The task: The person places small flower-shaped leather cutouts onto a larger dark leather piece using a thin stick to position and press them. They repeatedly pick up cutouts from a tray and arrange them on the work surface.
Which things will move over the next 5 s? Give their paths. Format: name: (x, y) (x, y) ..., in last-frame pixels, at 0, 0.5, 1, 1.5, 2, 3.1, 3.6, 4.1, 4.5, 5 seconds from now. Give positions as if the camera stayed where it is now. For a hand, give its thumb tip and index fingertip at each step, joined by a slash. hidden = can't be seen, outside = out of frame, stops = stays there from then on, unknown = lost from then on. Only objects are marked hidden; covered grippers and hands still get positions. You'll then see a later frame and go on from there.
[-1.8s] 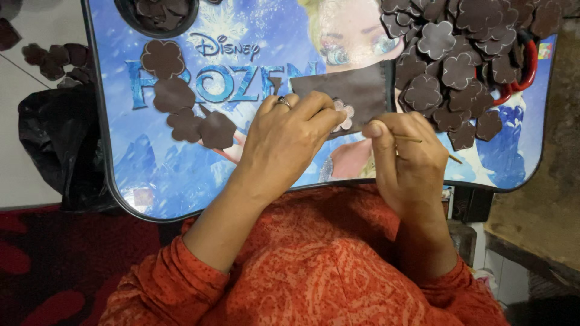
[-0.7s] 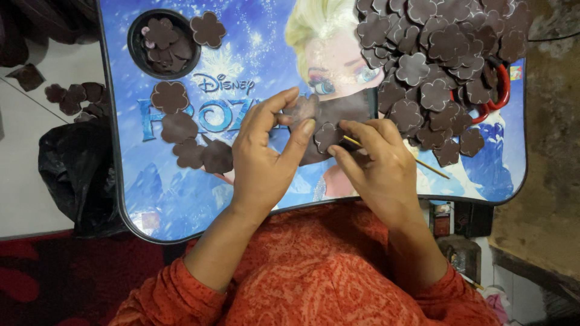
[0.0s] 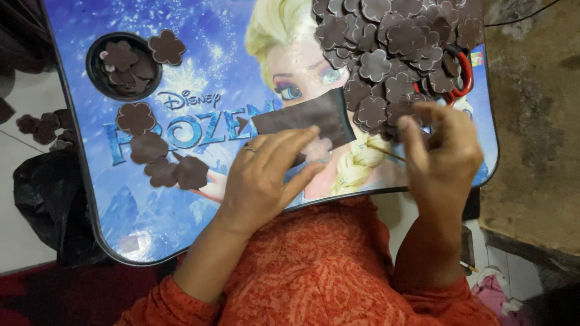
pale pink flower template: (317, 149) (317, 161) (321, 163) (339, 150) (300, 139) stops
short thin gold stick: hidden hidden hidden hidden (336, 130) (339, 130) (333, 141) stops
brown leather flower cutout: (190, 173) (190, 173) (191, 185) (302, 139) (297, 141) stops
left hand: (319, 166)/(311, 130) (266, 168)/(254, 140) (202, 176)/(195, 172) (282, 133)/(280, 112) (289, 158)/(281, 134) (290, 151)/(278, 136) (291, 153)/(279, 132) (292, 155)/(279, 131) (292, 154)/(281, 134) (293, 153)/(280, 136)
right hand: (402, 120)/(412, 112) (329, 159)/(331, 147) (336, 165)/(337, 154) (354, 153)/(355, 141) (314, 138)/(314, 130) (318, 135)/(318, 124) (309, 153)/(313, 127) (309, 151)/(311, 127) (309, 151)/(309, 125) (308, 153)/(317, 121)

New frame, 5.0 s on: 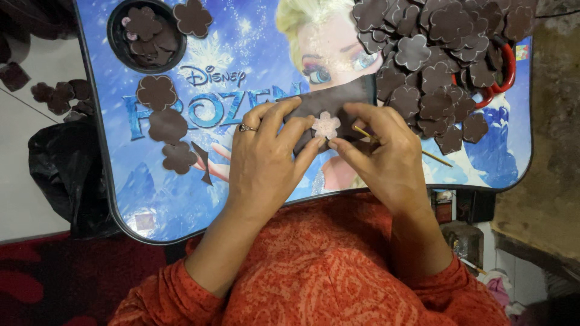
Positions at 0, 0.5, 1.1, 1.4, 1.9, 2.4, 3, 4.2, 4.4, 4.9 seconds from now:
pale pink flower template: (325, 126) (326, 126) (334, 123) (382, 110) (359, 123) (357, 126) stops
short thin gold stick: (363, 132) (361, 134) (367, 137) (415, 126) (391, 137) (390, 139) (378, 134) (379, 133) (379, 135) (380, 138)
brown leather flower cutout: (323, 129) (324, 129) (324, 129) (326, 130) (330, 135) (328, 138) (328, 137) (329, 140) (330, 144) (339, 144)
left hand: (319, 142)/(309, 123) (318, 142)/(309, 121) (317, 140)/(308, 112) (318, 141)/(311, 108) (318, 141)/(315, 131) (299, 140)/(305, 134) (318, 146)/(313, 119) (318, 144)/(314, 126) (315, 142)/(312, 131) (312, 150)/(316, 147)
right hand: (334, 143)/(348, 110) (334, 142)/(344, 113) (341, 139)/(351, 115) (379, 129)/(400, 110) (359, 139)/(378, 120) (360, 142)/(377, 118) (357, 137)/(370, 107) (358, 137)/(369, 109) stops

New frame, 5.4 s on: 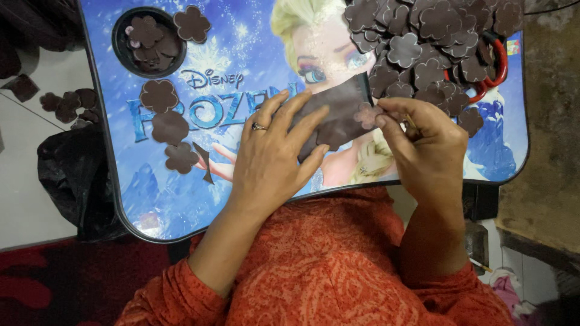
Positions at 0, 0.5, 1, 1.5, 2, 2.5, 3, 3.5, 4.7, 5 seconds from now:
pale pink flower template: (367, 115) (329, 133) (326, 132) (328, 132) (327, 133) (328, 134) (329, 137) (342, 128) (330, 133) (331, 132)
short thin gold stick: (408, 120) (361, 122) (352, 127) (358, 137) (355, 144) (353, 141) (356, 142) (374, 140) (356, 137) (369, 138)
left hand: (323, 150)/(325, 112) (321, 147)/(317, 118) (319, 145)/(315, 119) (320, 144)/(316, 119) (321, 146)/(317, 117) (322, 147)/(315, 119) (312, 146)/(315, 113) (313, 146)/(313, 116) (317, 144)/(315, 123) (320, 145)/(315, 125)
right hand: (380, 118)/(386, 102) (343, 128)/(342, 116) (338, 129)/(336, 115) (339, 147)/(342, 119) (334, 148)/(346, 129) (337, 153)/(340, 118) (340, 151)/(341, 122) (349, 146)/(361, 120) (332, 148)/(345, 126) (343, 150)/(351, 122)

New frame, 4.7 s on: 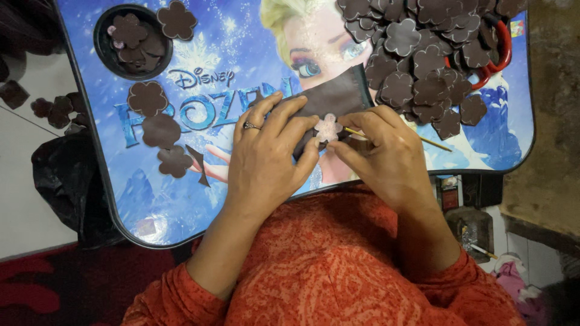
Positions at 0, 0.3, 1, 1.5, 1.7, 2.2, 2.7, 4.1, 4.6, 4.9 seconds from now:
short thin gold stick: (355, 132) (369, 132) (364, 135) (362, 135) (361, 136) (363, 135) (366, 132) (364, 118) (373, 123) (373, 122)
left hand: (315, 141)/(312, 120) (319, 142)/(312, 121) (317, 141)/(312, 121) (319, 141)/(313, 119) (319, 140)/(309, 115) (318, 141)/(311, 121) (320, 146)/(330, 125) (315, 163)/(321, 123) (316, 159)/(324, 118) (313, 162)/(324, 119)
right hand: (331, 144)/(344, 121) (342, 146)/(350, 117) (344, 142)/(344, 119) (340, 146)/(344, 118) (340, 145)/(345, 118) (341, 146)/(346, 119) (354, 139)/(355, 123) (351, 112)/(349, 114) (361, 117)/(361, 117) (360, 116)/(358, 120)

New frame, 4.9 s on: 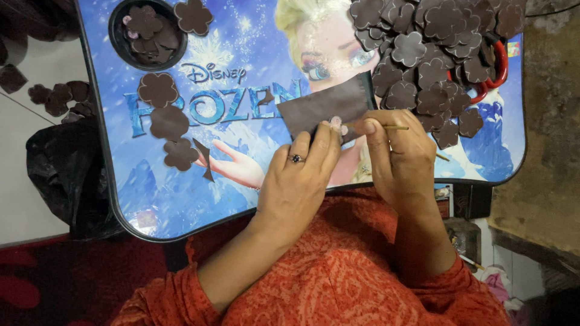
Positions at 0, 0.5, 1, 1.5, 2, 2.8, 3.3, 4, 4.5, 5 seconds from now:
short thin gold stick: (381, 127) (384, 131) (388, 132) (378, 139) (388, 135) (378, 145) (378, 147) (368, 151) (360, 151) (362, 151)
left hand: (319, 162)/(333, 121) (322, 163)/(339, 123) (323, 164)/(338, 124) (322, 164)/(338, 124) (321, 163)/(338, 123) (321, 162)/(338, 127) (322, 159)/(337, 125) (325, 136)/(336, 131) (321, 137)/(331, 134) (322, 136)/(328, 136)
right hand: (369, 120)/(366, 124) (375, 125)/(371, 129) (378, 125)/(373, 131) (368, 133)/(367, 136) (378, 126)/(372, 134) (366, 140)/(366, 145) (365, 140)/(365, 146) (357, 144)/(352, 145) (349, 146)/(346, 147) (350, 145)/(348, 147)

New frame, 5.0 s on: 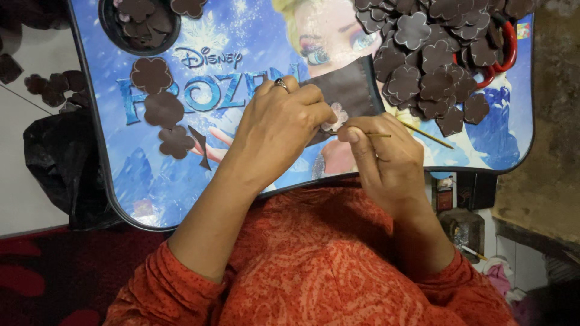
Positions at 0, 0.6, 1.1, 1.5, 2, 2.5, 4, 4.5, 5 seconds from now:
pale pink flower template: (334, 117) (336, 117) (333, 116) (330, 114) (329, 115) (329, 115) (308, 93) stops
short thin gold stick: (362, 134) (364, 135) (390, 128) (352, 127) (351, 119) (353, 119) (371, 115) (373, 111) (434, 139)
left hand: (321, 120)/(328, 120) (322, 122)/(321, 124) (319, 151)/(327, 119) (314, 158)/(318, 134) (314, 159)/(322, 119) (314, 159)/(323, 118) (298, 89)/(296, 83) (306, 90)/(305, 73) (339, 126)/(320, 110)
right hand: (349, 128)/(347, 130) (354, 130)/(352, 132) (373, 118)/(365, 123) (339, 122)/(338, 124) (339, 113)/(340, 118) (343, 113)/(343, 117) (368, 117)/(370, 106) (369, 112)/(372, 104) (445, 131)/(410, 107)

